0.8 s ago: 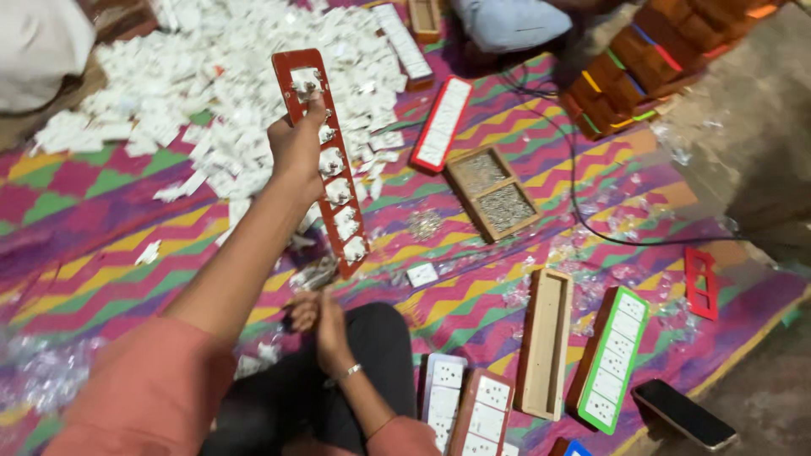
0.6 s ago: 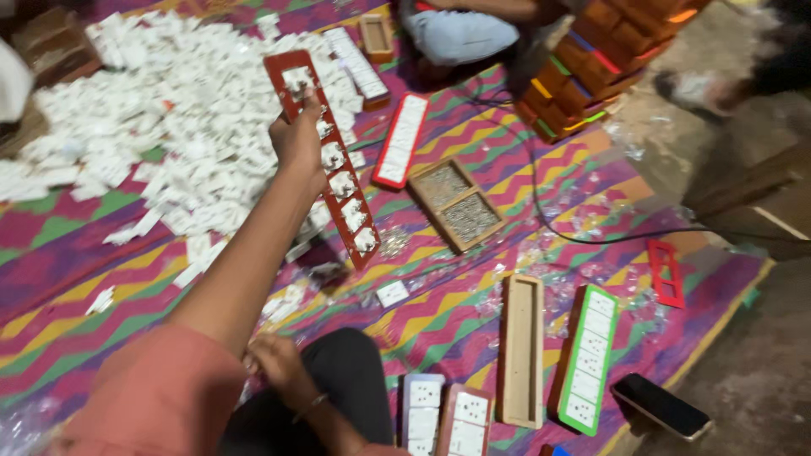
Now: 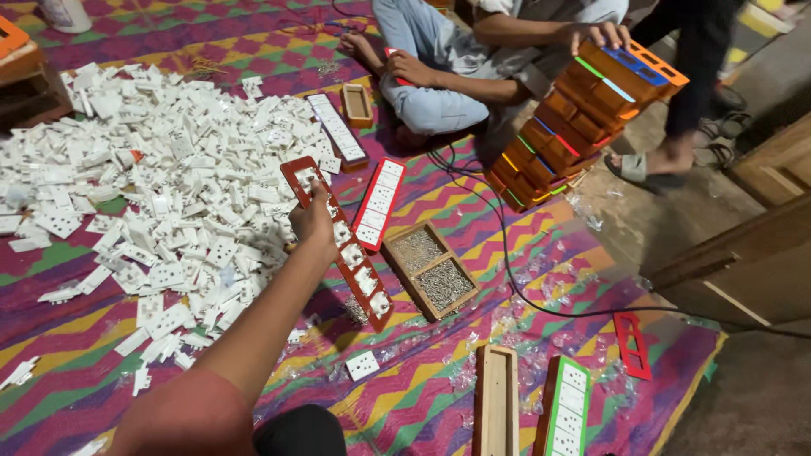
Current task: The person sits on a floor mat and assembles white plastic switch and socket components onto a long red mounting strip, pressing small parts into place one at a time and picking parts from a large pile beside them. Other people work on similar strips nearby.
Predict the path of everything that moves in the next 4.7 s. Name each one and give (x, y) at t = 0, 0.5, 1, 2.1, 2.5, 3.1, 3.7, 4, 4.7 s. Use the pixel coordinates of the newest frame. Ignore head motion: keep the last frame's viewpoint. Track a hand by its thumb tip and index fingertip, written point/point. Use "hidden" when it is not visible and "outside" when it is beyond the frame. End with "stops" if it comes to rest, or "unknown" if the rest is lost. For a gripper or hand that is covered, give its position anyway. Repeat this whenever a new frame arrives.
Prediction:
long dark red mounting strip with white switches: (338, 243) (327, 247) (320, 242) (331, 247) (318, 258) (74, 366) outside outside outside
left hand: (318, 179)/(318, 199) (296, 184)/(305, 204) (281, 182)/(296, 199) (288, 191)/(303, 208) (289, 196)/(302, 207) outside/(28, 310) outside outside outside
right hand: (215, 413)/(204, 423) (211, 431)/(202, 436) (217, 431)/(209, 430) (209, 433)/(204, 421) (193, 440)/(189, 422) (184, 450)/(182, 447) outside/(193, 452) outside outside

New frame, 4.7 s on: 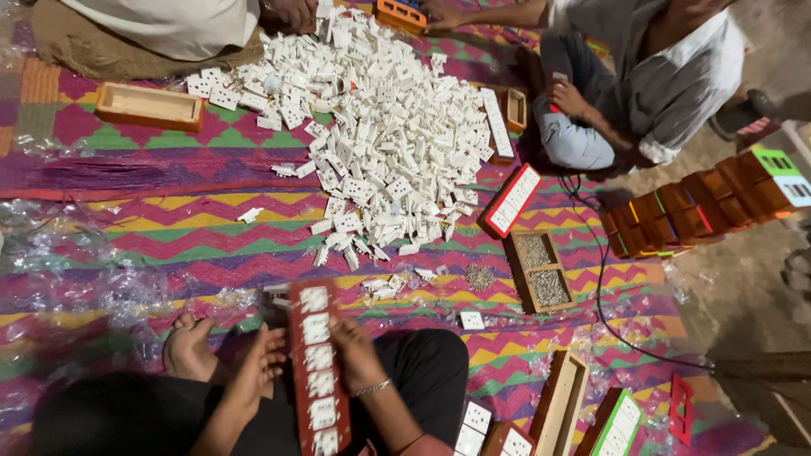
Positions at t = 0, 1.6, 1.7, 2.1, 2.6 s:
long dark red mounting strip with white switches: (319, 372) (590, 186) (575, 183) (549, 184) (526, 209)
right hand: (333, 323)/(326, 320) (648, 180)/(637, 163) (634, 175)/(624, 158) (595, 169)/(592, 162) (558, 174)/(545, 169)

